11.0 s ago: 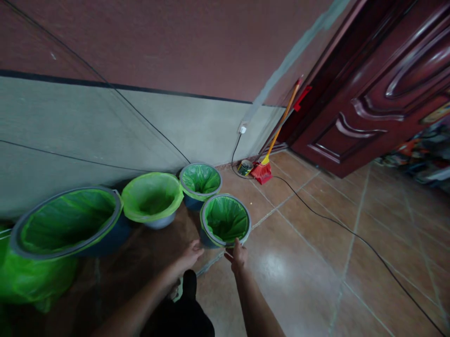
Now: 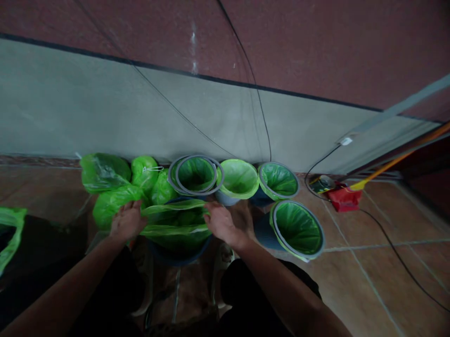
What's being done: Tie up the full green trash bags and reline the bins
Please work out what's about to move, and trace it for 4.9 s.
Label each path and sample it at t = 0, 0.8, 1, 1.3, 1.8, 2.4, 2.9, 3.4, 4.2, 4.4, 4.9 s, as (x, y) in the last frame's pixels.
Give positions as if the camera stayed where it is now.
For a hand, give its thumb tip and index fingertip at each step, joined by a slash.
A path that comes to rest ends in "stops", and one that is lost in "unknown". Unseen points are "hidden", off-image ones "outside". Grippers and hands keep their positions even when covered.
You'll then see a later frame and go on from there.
filled green drawstring trash bag: (176, 225) (181, 226) (175, 227) (178, 231) (166, 235) (171, 231) (170, 239) stops
left hand: (146, 217)/(142, 204) (176, 200)/(175, 205) unknown
right hand: (206, 216)/(206, 209) (196, 221)/(194, 224) (187, 210)/(185, 217) (188, 197)/(189, 204) (162, 213)/(168, 225) (192, 185)/(196, 190) (185, 180)/(184, 183) (185, 189)/(187, 191) (188, 226)/(191, 232) (193, 208)/(187, 209) (183, 215)/(180, 215)

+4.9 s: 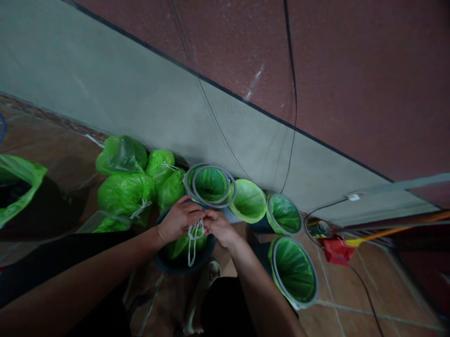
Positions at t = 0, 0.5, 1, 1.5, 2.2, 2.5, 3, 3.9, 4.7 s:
left hand: (203, 220)/(205, 219) (198, 214)/(200, 216) (190, 213)/(186, 218) (194, 209)/(189, 219) (200, 213)/(197, 213) (200, 216)/(201, 219) (202, 219)/(200, 223) (202, 220)/(196, 230) (198, 205)/(197, 213)
right hand: (201, 224)/(197, 222) (208, 213)/(207, 220) (213, 212)/(213, 216) (208, 208)/(211, 215) (203, 215)/(205, 218) (195, 211)/(196, 213) (210, 202)/(208, 207) (220, 198)/(219, 200) (194, 218)/(196, 210)

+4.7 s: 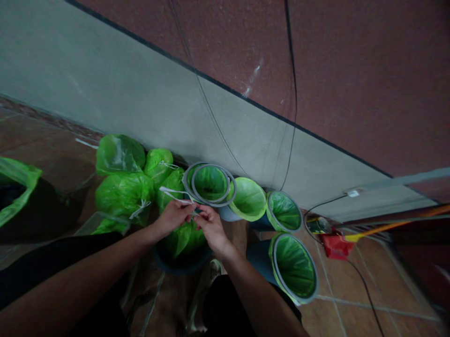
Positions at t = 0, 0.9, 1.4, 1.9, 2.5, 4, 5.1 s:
filled green drawstring trash bag: (184, 239) (181, 243) (183, 241) (186, 240) (188, 242) (192, 237) (139, 162)
left hand: (197, 205)/(197, 213) (196, 211)/(190, 218) (195, 207)/(192, 212) (197, 218)/(196, 218) (196, 218)/(195, 221) (192, 202)/(194, 199) (155, 164)/(153, 160)
right hand: (193, 218)/(195, 210) (193, 220)/(188, 220) (191, 221)/(193, 224) (199, 217)/(206, 220) (198, 217)/(203, 222) (189, 211)/(189, 211) (189, 183)/(195, 177)

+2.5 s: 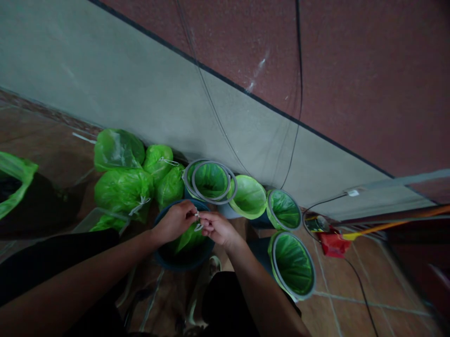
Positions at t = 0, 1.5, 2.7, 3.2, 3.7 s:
filled green drawstring trash bag: (188, 239) (193, 234) (140, 159) stops
large dark blue bin: (183, 256) (183, 256) (183, 256) (186, 240) hidden
left hand: (197, 216)/(196, 218) (193, 199)/(195, 197) (155, 160)/(153, 156) (165, 169)/(165, 164) (142, 159)/(151, 154)
right hand: (199, 215)/(204, 220) (190, 209)/(190, 209) (189, 180)/(196, 174) (197, 197)/(199, 196) unknown

